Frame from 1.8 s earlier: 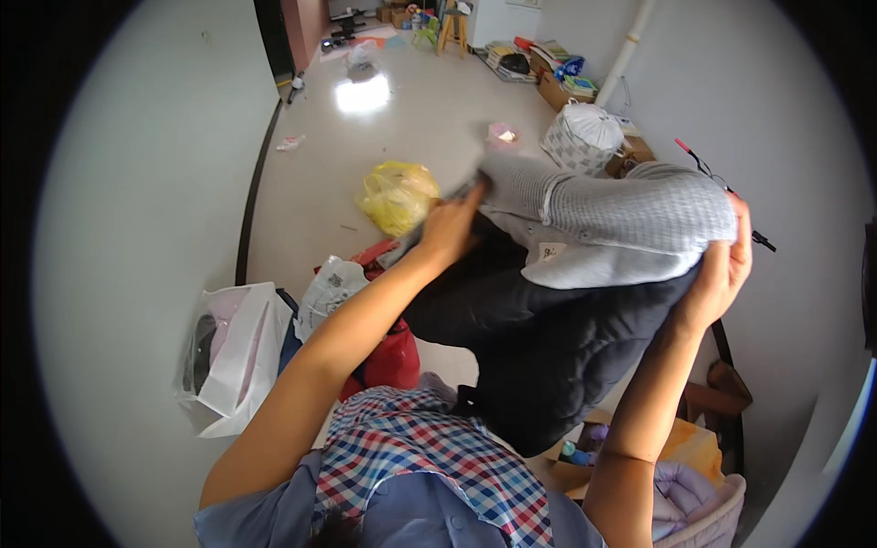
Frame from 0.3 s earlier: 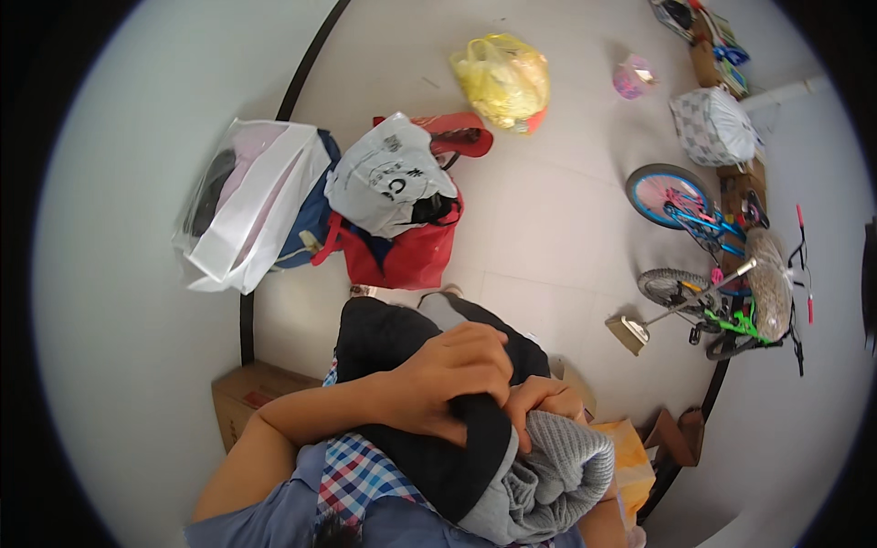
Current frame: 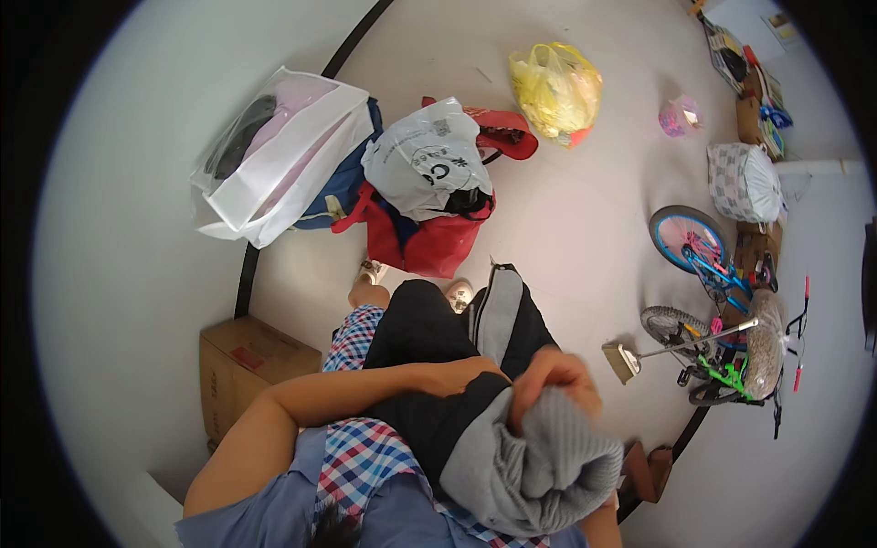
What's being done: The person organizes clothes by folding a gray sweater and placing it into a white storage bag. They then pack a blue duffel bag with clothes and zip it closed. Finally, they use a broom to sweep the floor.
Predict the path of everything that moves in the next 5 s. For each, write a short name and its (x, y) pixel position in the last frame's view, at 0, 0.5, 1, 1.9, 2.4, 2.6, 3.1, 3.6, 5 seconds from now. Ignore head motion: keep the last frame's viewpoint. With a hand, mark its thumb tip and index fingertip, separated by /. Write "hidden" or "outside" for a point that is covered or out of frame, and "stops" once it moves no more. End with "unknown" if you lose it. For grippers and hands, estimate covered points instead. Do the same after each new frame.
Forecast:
black and gray sweater jacket: (473, 404) (475, 291) hidden hidden hidden hidden hidden (247, 153) (240, 159)
white storage bag with clear panel: (281, 155) (281, 155) (281, 155) (281, 155) (264, 158) (245, 145) (242, 150) (254, 147) (287, 177)
left hand: (479, 402)/(514, 378) (439, 361)/(454, 341) (233, 208)/(249, 189) unknown
right hand: (570, 378)/(537, 387) (612, 263)/(590, 240) unknown

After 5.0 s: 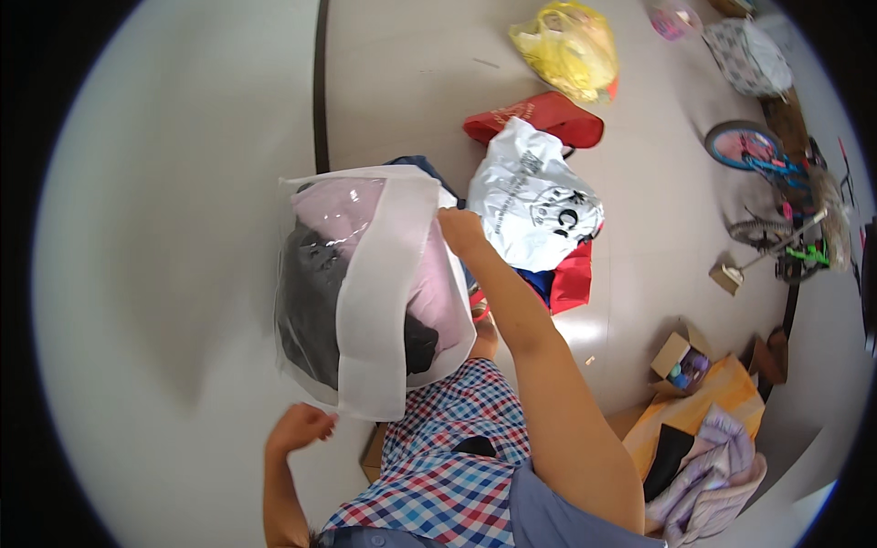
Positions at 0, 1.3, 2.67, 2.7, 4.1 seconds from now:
white storage bag with clear panel: (373, 288) (375, 286) (380, 278) (378, 280) (352, 286)
left hand: (334, 411)/(330, 424) (409, 205)/(415, 188) (445, 367)/(451, 368) (442, 371)/(448, 372) (382, 374)/(390, 375)
right hand: (446, 221)/(446, 220) (426, 405)/(421, 398) (434, 347)/(444, 356) (434, 346)/(444, 355) (429, 376)/(427, 377)

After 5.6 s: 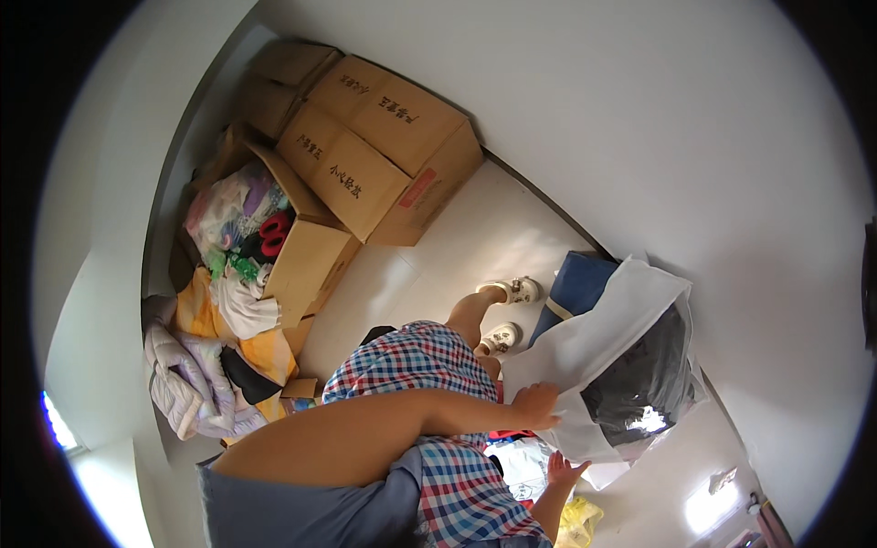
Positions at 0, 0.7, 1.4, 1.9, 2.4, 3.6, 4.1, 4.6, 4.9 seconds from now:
black and gray sweater jacket: (637, 384) (660, 358) (339, 153) (229, 106) (271, 100) hidden hidden hidden hidden
white storage bag with clear panel: (610, 373) (612, 381) (413, 297) (263, 116) (295, 99) (376, 125) stops
blue duffel bag: (573, 295) (573, 295) (573, 295) (573, 295) (573, 295) (573, 295) (599, 351) stops
left hand: (559, 421)/(547, 398) (588, 378)/(592, 368) (282, 268)/(293, 256) (208, 179)/(211, 177) (294, 179)/(293, 184) (530, 330)/(529, 328) (560, 323)/(562, 317) (617, 354)/(631, 352) (612, 368)/(616, 365)
right hand: (592, 462)/(564, 459) (641, 465)/(634, 458) (633, 217)/(633, 211) (307, 20)/(312, 24) (481, 328)/(486, 333) (536, 422)/(533, 420) (564, 412)/(574, 413) (588, 403)/(589, 404) (622, 408)/(624, 410)

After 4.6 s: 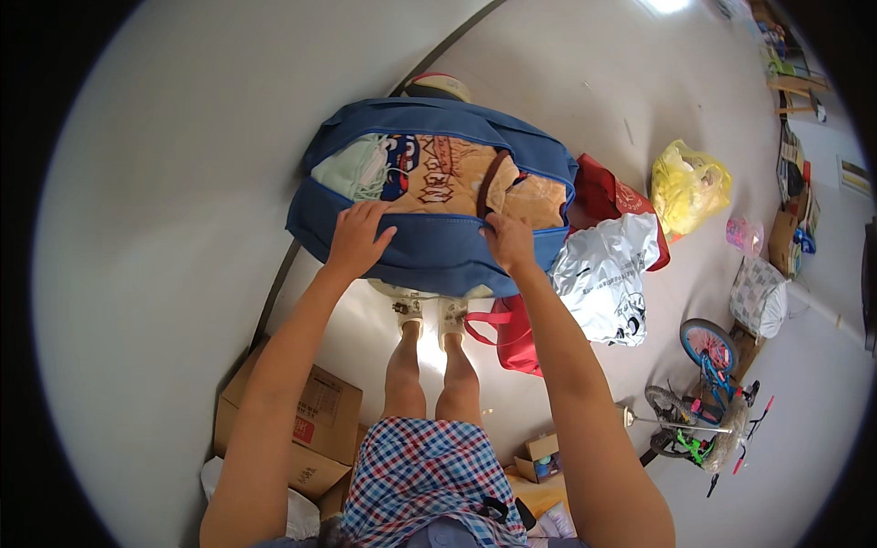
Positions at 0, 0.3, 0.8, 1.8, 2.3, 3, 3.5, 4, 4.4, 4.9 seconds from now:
blue duffel bag: (432, 195) (431, 201) (426, 203) (386, 308) (375, 283) (380, 262) (382, 262) (392, 258) (380, 265) (377, 264)
left hand: (390, 232)/(385, 209) (422, 221)/(419, 213) (436, 225)/(420, 227) (420, 385)/(415, 380) (401, 354)/(393, 355) (301, 357)/(297, 355) (296, 341)/(294, 341) (367, 417)/(369, 422) (292, 341)/(283, 340) (283, 344)/(281, 342)
right hand: (485, 239)/(489, 234) (491, 183)/(496, 176) (478, 122)/(474, 121) (368, 367)/(369, 363) (361, 303)/(360, 297) (354, 265)/(352, 254) (352, 266)/(352, 254) (351, 261)/(352, 248) (338, 257)/(345, 242) (334, 267)/(334, 249)

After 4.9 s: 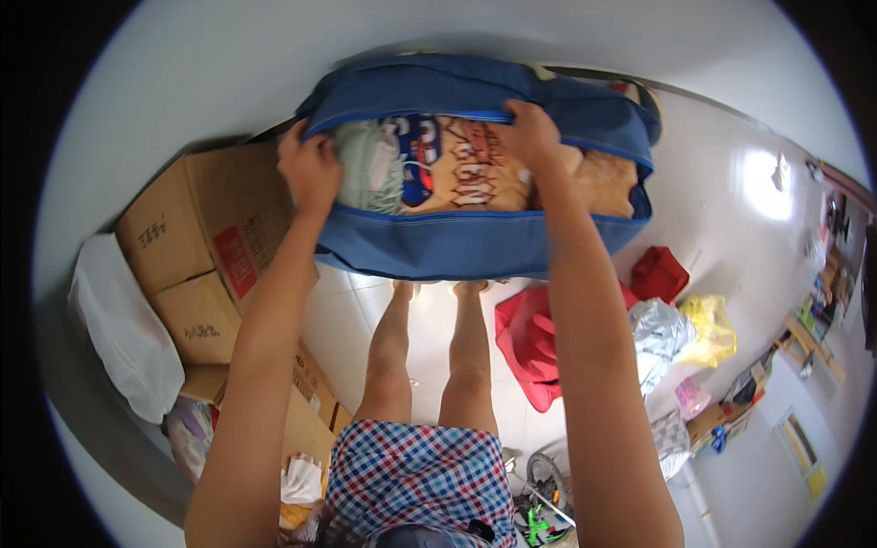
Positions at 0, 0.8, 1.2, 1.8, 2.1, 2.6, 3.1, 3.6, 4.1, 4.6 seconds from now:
blue duffel bag: (473, 167) (462, 168) (440, 167) (412, 171) (406, 168) (403, 171) (398, 170) (406, 165) (410, 163) (417, 169)
left hand: (326, 145)/(324, 141) (293, 213)/(282, 194) (320, 184)/(314, 178) (311, 181)/(311, 185) (304, 180)/(309, 181) (317, 187)/(317, 174) (308, 183)/(310, 177) (328, 187)/(329, 170) (326, 194)/(318, 182) (318, 191)/(312, 180)
right hand: (494, 123)/(505, 109) (506, 133)/(515, 124) (517, 130)/(530, 128) (368, 145)/(365, 132) (311, 181)/(313, 175) (313, 176)/(319, 169) (338, 172)/(347, 172) (341, 168)/(350, 172) (323, 184)/(333, 186) (359, 191)/(363, 191)

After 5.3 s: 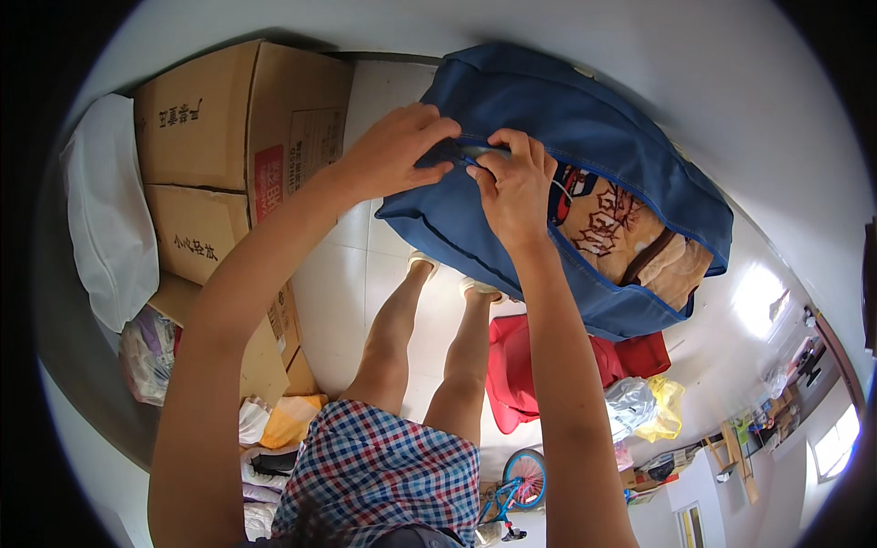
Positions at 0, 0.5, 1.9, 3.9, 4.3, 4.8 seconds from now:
blue duffel bag: (559, 192) (568, 197) (581, 209) (536, 217) (530, 233) (541, 226)
left hand: (438, 156)/(440, 142) (444, 154)/(445, 144) (530, 238)/(530, 225) (533, 184)/(521, 220) (455, 256)/(458, 248) (408, 206)/(409, 192)
right hand: (477, 171)/(482, 165) (477, 170)/(482, 165) (609, 168)/(606, 164) (535, 239)/(549, 237) (534, 255)/(550, 259) (534, 246)/(550, 250)

